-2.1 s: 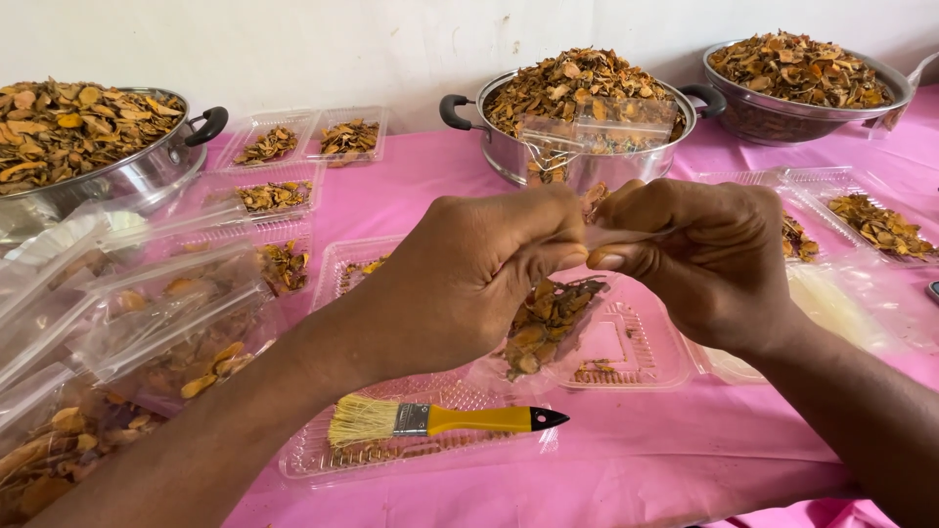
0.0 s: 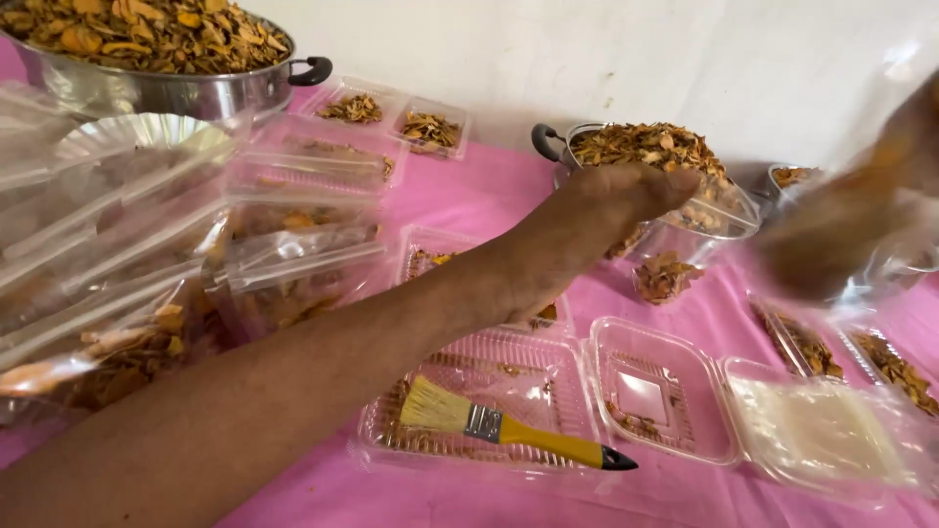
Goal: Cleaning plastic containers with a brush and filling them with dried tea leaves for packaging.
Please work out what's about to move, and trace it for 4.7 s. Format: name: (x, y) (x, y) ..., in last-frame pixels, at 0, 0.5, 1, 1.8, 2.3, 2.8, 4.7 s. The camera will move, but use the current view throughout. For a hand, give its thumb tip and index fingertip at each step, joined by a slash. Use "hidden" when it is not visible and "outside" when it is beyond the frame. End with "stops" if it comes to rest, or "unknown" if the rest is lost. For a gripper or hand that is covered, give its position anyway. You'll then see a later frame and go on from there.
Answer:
small zip bag of dried leaves: hidden (740, 227) (827, 229) (706, 253) stops
yellow-handled brush: (511, 430) (511, 430) (511, 430) (511, 430) (511, 430) (511, 430) (856, 478)
left hand: (671, 198)/(691, 214) (671, 295)/(671, 260) (619, 296)/(613, 311) (522, 301)/(535, 292) (509, 303)/(504, 294) (489, 339)/(493, 319) (473, 326)/(474, 340)

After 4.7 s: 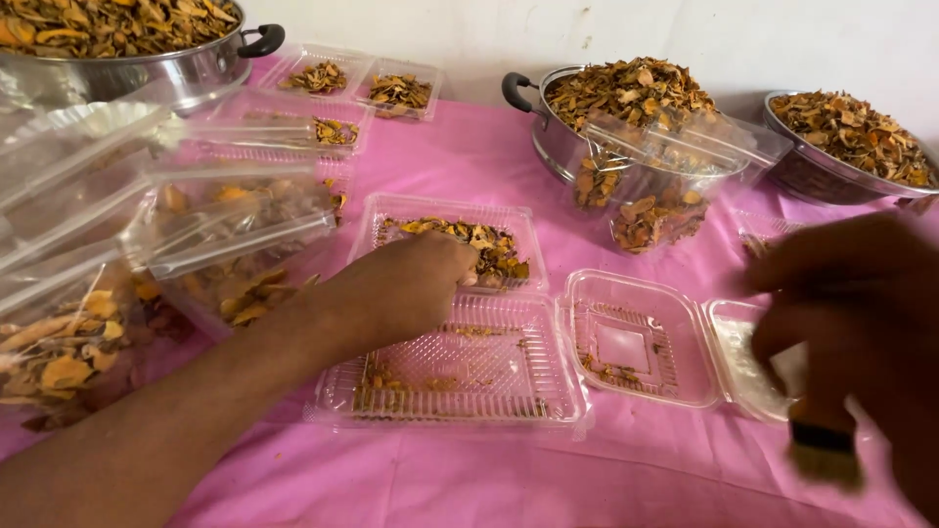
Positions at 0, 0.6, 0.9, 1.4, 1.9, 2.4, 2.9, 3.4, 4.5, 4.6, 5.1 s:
yellow-handled brush: (822, 411) (716, 413) (574, 409) (701, 328) (703, 339) (693, 343) (790, 270) (893, 167) (647, 122) (610, 116) (550, 100)
clear clamshell container of dried leaves: (455, 298) (447, 303) (451, 301) (479, 294) (477, 292) (477, 301) (525, 291) (622, 257) (619, 303) (602, 302) (526, 308)
left hand: (433, 286)/(435, 300) (428, 293)/(450, 297) (430, 286)/(444, 298) (395, 257)/(424, 257) (403, 252)/(428, 247) (391, 245)/(401, 252) (413, 232)/(415, 237) (477, 241)/(479, 183) (636, 444)/(635, 467) (650, 454)/(645, 471) (634, 435)/(638, 416)
right hand: (727, 341)/(668, 320) (509, 440)/(529, 439) (557, 409)/(537, 394) (623, 325)/(613, 321) (623, 334)/(617, 338) (623, 343)/(613, 347) (713, 273)/(692, 274) (812, 189)/(831, 189) (639, 154)/(625, 128) (603, 149)/(586, 129) (471, 169)/(476, 171)

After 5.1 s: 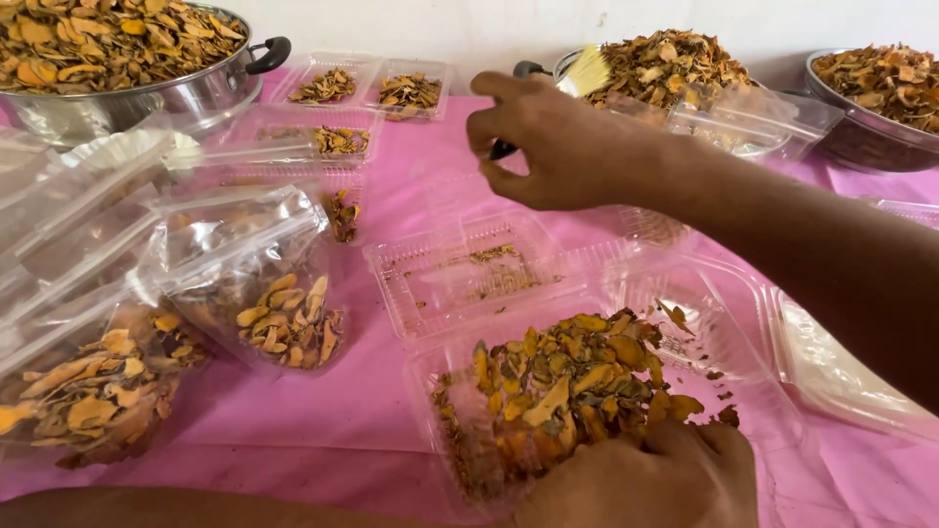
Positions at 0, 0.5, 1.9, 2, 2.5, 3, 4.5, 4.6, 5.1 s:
yellow-handled brush: (565, 88) (518, 133) (847, 371) (789, 360) (672, 365) (656, 373) (767, 402) (753, 415) (648, 430)
clear clamshell container of dried leaves: (550, 315) (493, 314) (500, 306) (507, 288) (526, 327) stops
left hand: (676, 445)/(679, 424) (638, 458)/(642, 409) (608, 437)/(587, 388) (518, 361)/(570, 341) (573, 413)/(598, 372) (535, 364)/(547, 369) (553, 319)/(512, 348) (558, 314)/(523, 343) (560, 312)/(551, 340)
right hand: (485, 170)/(491, 171) (444, 204)/(455, 203) (863, 444)/(862, 420) (755, 456)/(759, 418) (671, 442)/(645, 421) (665, 460)/(635, 429) (817, 457)/(791, 417) (803, 476)/(786, 410) (721, 484)/(665, 442)

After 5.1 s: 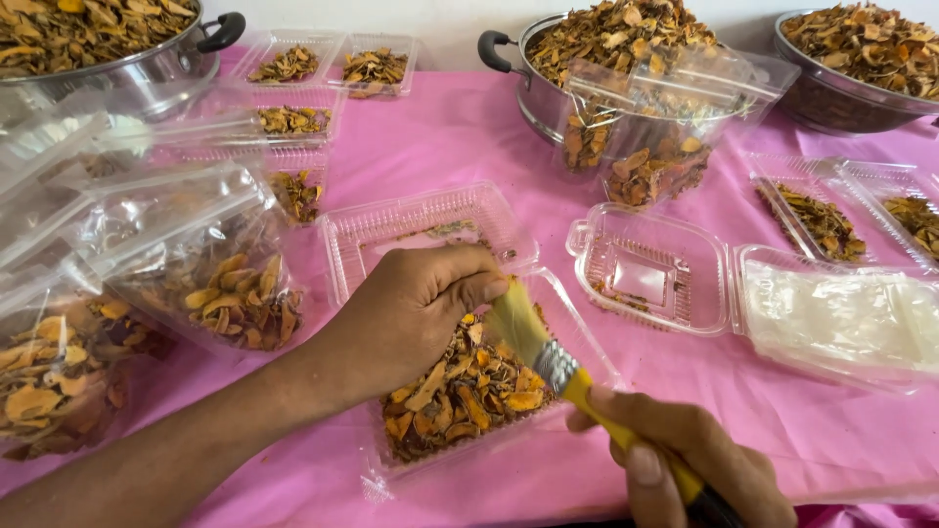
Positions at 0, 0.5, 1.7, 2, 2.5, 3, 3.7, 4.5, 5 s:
yellow-handled brush: (587, 396) (626, 385) (620, 365) (603, 314) (567, 308) (600, 369) (573, 314) (737, 324) (623, 346)
round dried leaf piece: (506, 287) (505, 293) (503, 292) (511, 299) (523, 313) (481, 252) (528, 326) (621, 268) (621, 268)
left hand: (506, 285)/(500, 314) (506, 284)/(504, 310) (487, 303)/(471, 326) (499, 300)/(462, 325) (508, 315)/(520, 323) (477, 284)/(449, 291) (513, 337)/(526, 343) (513, 407)/(484, 415) (497, 308)/(477, 329)
right hand: (652, 443)/(605, 407) (677, 456)/(646, 395) (671, 401)/(631, 362) (594, 369)/(576, 335) (545, 325)/(536, 313) (641, 386)/(603, 353) (537, 339)/(535, 306) (717, 357)/(687, 337) (649, 367)/(628, 323)

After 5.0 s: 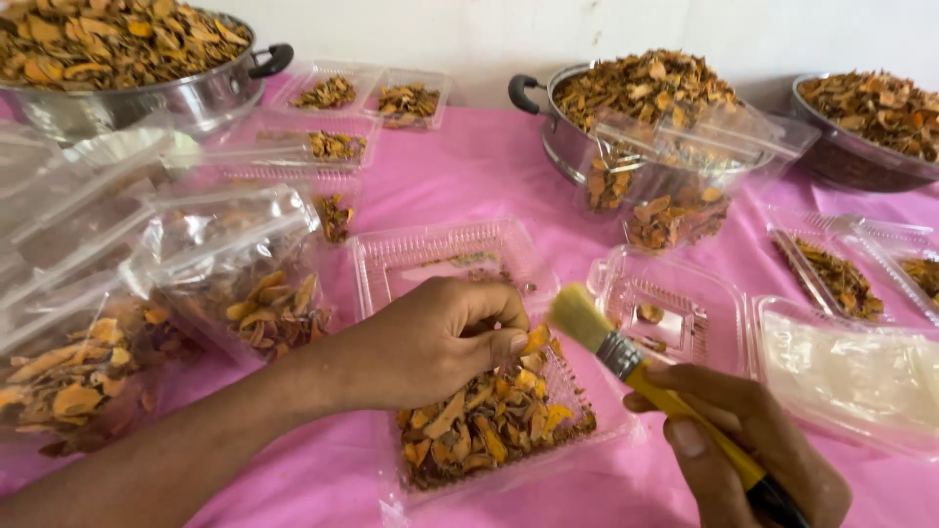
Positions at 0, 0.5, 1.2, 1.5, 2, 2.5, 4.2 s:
yellow-handled brush: (654, 389) (624, 353) (622, 351) (614, 347) (606, 346) (644, 382) (794, 440)
oblong orange dried leaf piece: (536, 340) (560, 351) (559, 350) (551, 346) (550, 335) (551, 351) (532, 322)
left hand: (527, 341)/(507, 360) (550, 365)/(531, 378) (551, 354)/(562, 367) (552, 361)/(558, 371) (549, 347)/(549, 367) (543, 375)/(542, 380) (528, 317)/(512, 333)
right hand: (680, 412)/(659, 366) (578, 386)/(574, 352) (565, 367)/(572, 363) (556, 368)/(570, 367) (593, 371)/(565, 352) (658, 426)/(612, 404) (595, 499)/(571, 474)

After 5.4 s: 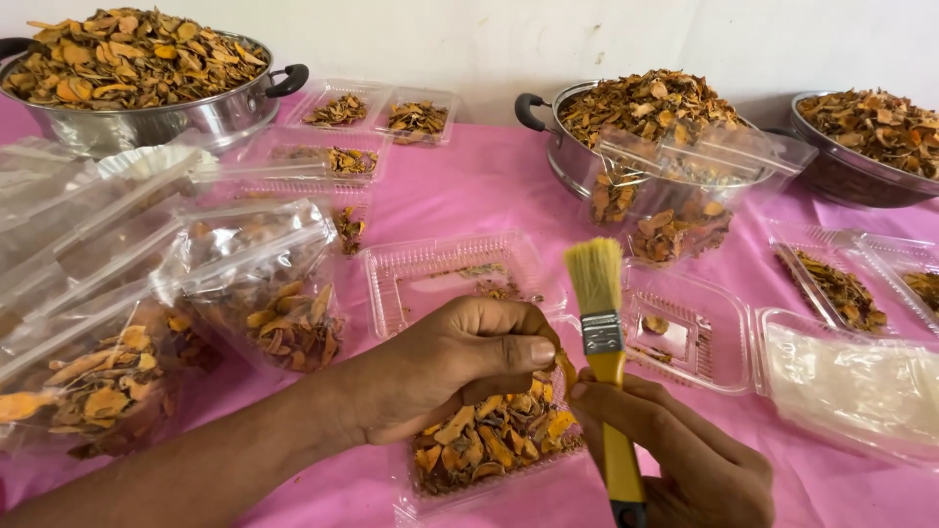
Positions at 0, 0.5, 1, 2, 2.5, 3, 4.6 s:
yellow-handled brush: (609, 381) (630, 433) (713, 383) (785, 362) (644, 422) (753, 441) (668, 437)
oblong orange dried leaf piece: (565, 367) (544, 349) (554, 348) (680, 358) stops
left hand: (551, 354)/(551, 365) (541, 354)/(530, 359) (543, 351)/(533, 356) (481, 420)/(434, 421) (457, 428)/(418, 425) (531, 354)/(487, 371) (530, 344)/(497, 362)
right hand: (573, 416)/(582, 390) (630, 514)/(595, 460) (684, 425)/(660, 407) (771, 384)/(739, 369) (644, 449)/(609, 432) (763, 401)/(707, 430) (692, 451)/(659, 437)

